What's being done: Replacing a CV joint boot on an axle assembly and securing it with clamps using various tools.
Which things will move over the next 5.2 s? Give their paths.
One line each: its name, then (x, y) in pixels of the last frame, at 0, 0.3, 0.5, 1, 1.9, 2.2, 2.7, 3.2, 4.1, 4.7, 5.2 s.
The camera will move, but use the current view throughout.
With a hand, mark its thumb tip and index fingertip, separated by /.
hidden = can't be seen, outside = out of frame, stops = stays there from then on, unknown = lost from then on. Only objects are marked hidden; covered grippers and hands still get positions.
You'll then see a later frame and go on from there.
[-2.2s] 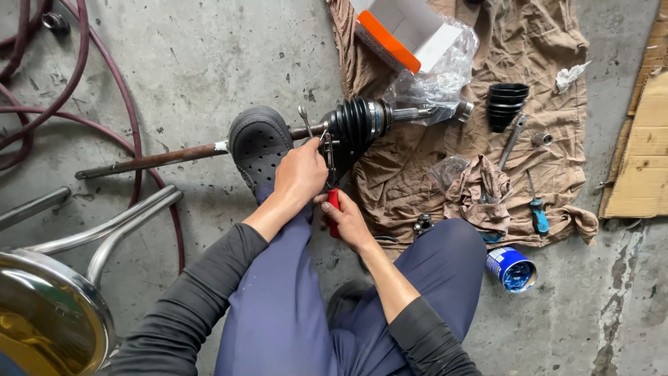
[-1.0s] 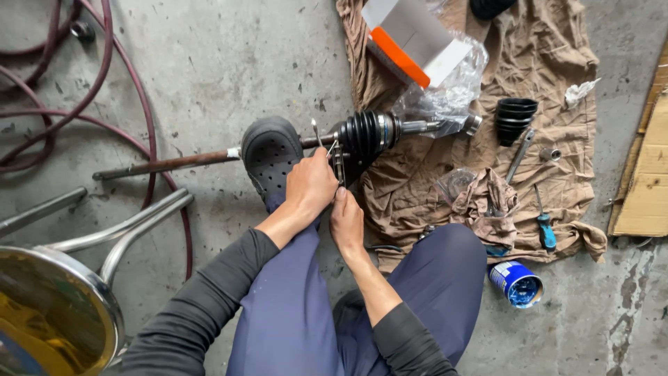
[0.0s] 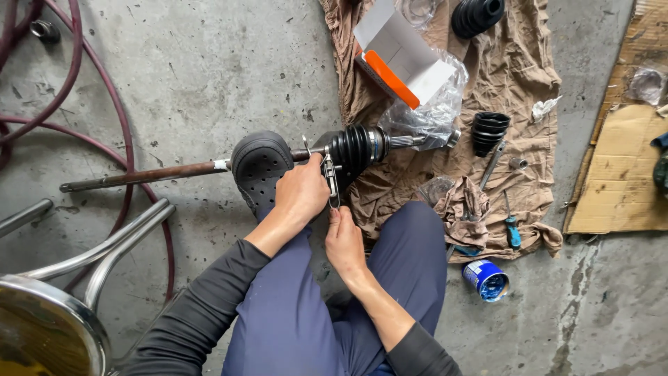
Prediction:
red-handled clamp banding tool: (334, 202) (334, 202) (336, 203) (338, 204) (334, 203) (333, 206) (327, 196) (324, 186) (312, 91) (316, 90) (322, 90)
CV axle with black boot: (292, 158) (292, 158) (292, 158) (292, 158) (292, 158) (292, 158) (292, 158) (292, 158) (228, 162) (311, 158) (318, 156)
small silver wrench: (308, 149) (307, 150) (310, 150) (313, 150) (316, 171) (309, 162) (301, 158) (292, 147) hidden hidden hidden
left hand: (319, 177)/(318, 164) (318, 176)/(316, 167) (318, 174)/(317, 169) (322, 172)/(321, 165) (297, 136)/(309, 107) (315, 214)/(344, 194) (331, 194)/(333, 187) (334, 182)/(328, 166) (329, 83)/(323, 101) (332, 80)/(329, 99) (336, 82)/(333, 98)
right hand: (333, 210)/(335, 220) (334, 212)/(334, 221) (335, 213)/(336, 220) (336, 214)/(336, 219) (333, 211)/(334, 220) (330, 210)/(330, 218) (318, 195)/(318, 210) (306, 171)/(314, 184) (331, 157)/(332, 128) (338, 156)/(342, 129) (343, 155)/(344, 125)

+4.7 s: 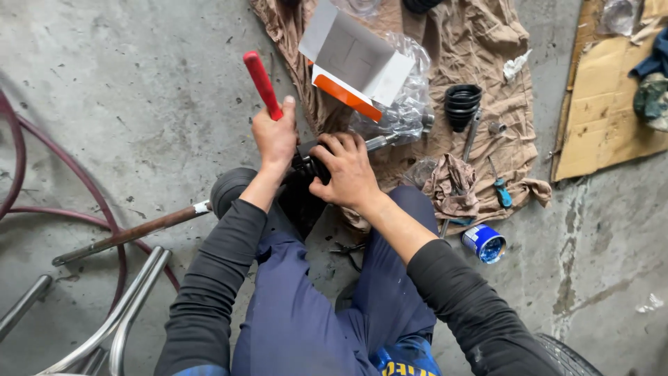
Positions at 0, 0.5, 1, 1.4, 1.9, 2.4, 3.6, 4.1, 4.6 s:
red-handled clamp banding tool: (274, 112) (281, 107) (284, 107) (281, 110) (284, 106) (280, 104) (285, 106) (290, 106) (290, 119)
long steel breaker bar: (468, 149) (468, 149) (468, 149) (468, 149) (468, 149) (472, 189) (588, 224) (650, 207) (621, 240)
small crumpled pinkish rag: (453, 186) (453, 186) (453, 186) (453, 186) (453, 186) (453, 186) (515, 190) (533, 182) (465, 170)
left hand: (289, 96)/(291, 117) (294, 94)/(295, 112) (297, 97)/(296, 115) (296, 100)/(292, 116) (301, 103)/(298, 119) (291, 95)/(292, 114) (295, 99)/(295, 112) (300, 96)/(300, 110) (297, 102)/(298, 110)
right hand: (316, 182)/(313, 153) (320, 181)/(314, 149) (323, 185)/(316, 152) (379, 186)/(374, 170) (454, 229)/(469, 221) (469, 231)/(475, 229) (643, 235)/outside outside/(651, 141) outside/(616, 156)

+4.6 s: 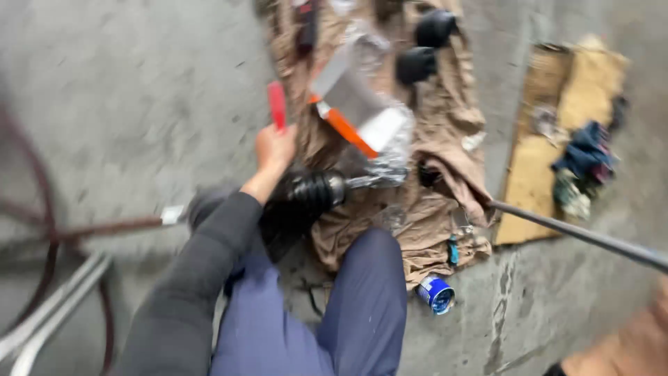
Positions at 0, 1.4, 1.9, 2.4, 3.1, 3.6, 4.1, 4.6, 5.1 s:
red-handled clamp banding tool: (281, 127) (288, 115) (288, 109) (285, 111) (283, 103) (282, 107) stops
long steel breaker bar: (579, 233) (275, 196) (257, 224) (255, 212) (282, 205) (271, 201) (270, 196) (288, 187) (456, 201)
small crumpled pinkish rag: (456, 175) hidden hidden hidden hidden hidden hidden hidden (447, 159)
right hand: (619, 174)/(572, 168) (478, 238)/(365, 203) (434, 263)/(369, 225) (493, 269)/(375, 236) (557, 217)/(405, 228) (499, 231)/(393, 221) (425, 197)/(347, 166) (501, 202)/(387, 176) (648, 216)/(577, 196)

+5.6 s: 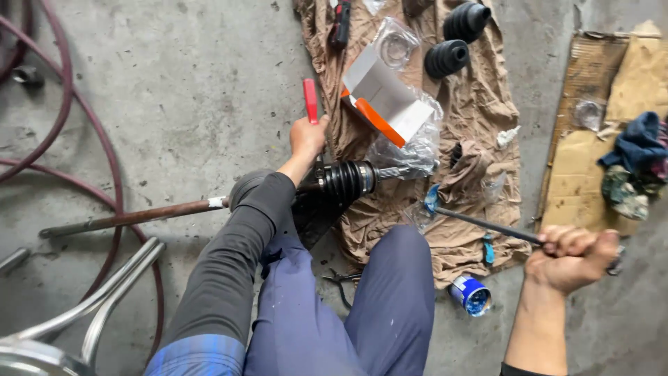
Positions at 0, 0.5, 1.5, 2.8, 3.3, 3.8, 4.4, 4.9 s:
red-handled clamp banding tool: (313, 121) (320, 125) (309, 153) (324, 126) (328, 123) (331, 122) (338, 124) (337, 126)
CV axle with black boot: (228, 202) (228, 202) (284, 232) (266, 202) (272, 204) (244, 205) (269, 206) (271, 203)
small silver wrench: hidden hidden hidden (312, 155) (312, 161) (320, 159) (324, 156) (328, 160)
long steel breaker bar: (517, 234) (440, 255) (430, 251) stops
left hand: (328, 114)/(323, 130) (337, 115)/(329, 132) (322, 158)/(314, 147) (309, 156)/(314, 146) (314, 169)/(309, 162) (319, 169)/(318, 163) (327, 160)/(332, 150) (330, 167)/(329, 171)
right hand: (616, 239)/(574, 259) (491, 333)/(472, 318) (427, 264)/(427, 252) (320, 125)/(322, 110) (327, 122)/(327, 108) (330, 121)/(329, 109) (341, 116)/(338, 106) (335, 121)/(332, 107)

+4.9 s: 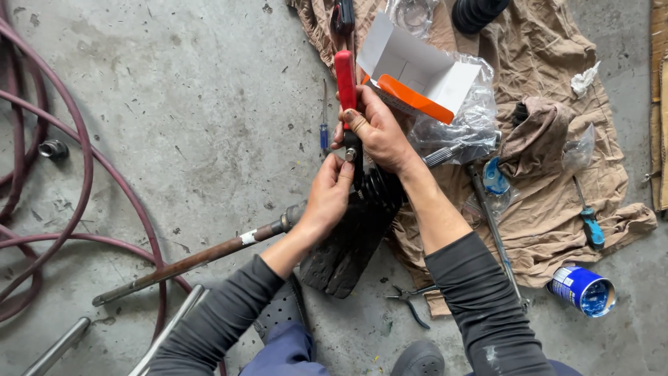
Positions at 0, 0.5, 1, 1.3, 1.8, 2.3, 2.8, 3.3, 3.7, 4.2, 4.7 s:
red-handled clamp banding tool: (349, 117) (336, 115) (331, 113) (331, 113) (333, 111) (336, 114) (336, 113) (334, 111) (333, 121) (340, 130) (342, 135)
CV axle with black boot: (292, 218) (293, 215) (293, 216) (292, 217) (297, 216) (286, 223) (307, 215) (308, 215) (306, 217) (309, 224) (310, 226)
small silver wrench: (349, 157) (343, 185) (342, 200) (343, 200) (343, 195) (342, 185) (313, 111) (312, 83) (306, 77) (314, 83) (317, 88)
left hand: (353, 163)/(353, 168) (348, 162)/(339, 167) (342, 156)/(338, 163) (342, 154)/(341, 164) (347, 158)/(340, 158) (333, 179)/(333, 150) (331, 110)/(327, 116) (325, 72)/(316, 69) (314, 64)/(321, 65) (335, 68)/(335, 85) (343, 79)/(335, 89)
right hand: (343, 111)/(337, 97) (326, 114)/(326, 95) (318, 112)/(323, 92) (319, 112)/(325, 91) (321, 113)/(328, 92) (324, 113)/(331, 92) (325, 110)/(329, 90) (326, 111)/(329, 84) (370, 157)/(372, 158) (377, 183)/(373, 176) (383, 191)/(378, 182)

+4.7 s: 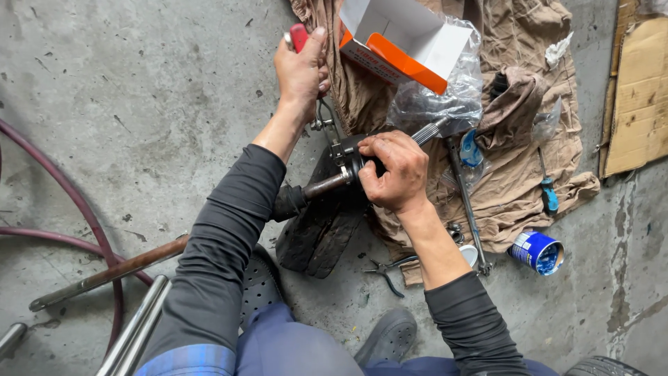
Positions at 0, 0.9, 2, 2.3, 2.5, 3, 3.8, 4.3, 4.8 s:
red-handled clamp banding tool: (319, 99) (318, 110) (312, 114) (319, 115) (318, 115) (317, 111) stops
small silver wrench: (289, 42) (285, 59) (278, 66) stops
dark-handled pliers: (386, 272) (386, 272) (404, 271) (419, 274) (425, 290) (428, 303) (372, 245) (364, 218) (385, 219)
left hand: (320, 31)/(310, 43) (312, 44)/(307, 59) (305, 53)/(299, 66) stops
right hand: (373, 162)/(367, 153) (376, 174)/(373, 159) (395, 283)/(401, 258) (407, 279)/(412, 267) (416, 280)/(418, 265) (442, 331)/(389, 302) (383, 270)/(345, 236) (378, 245)/(337, 218) (372, 239)/(369, 205)

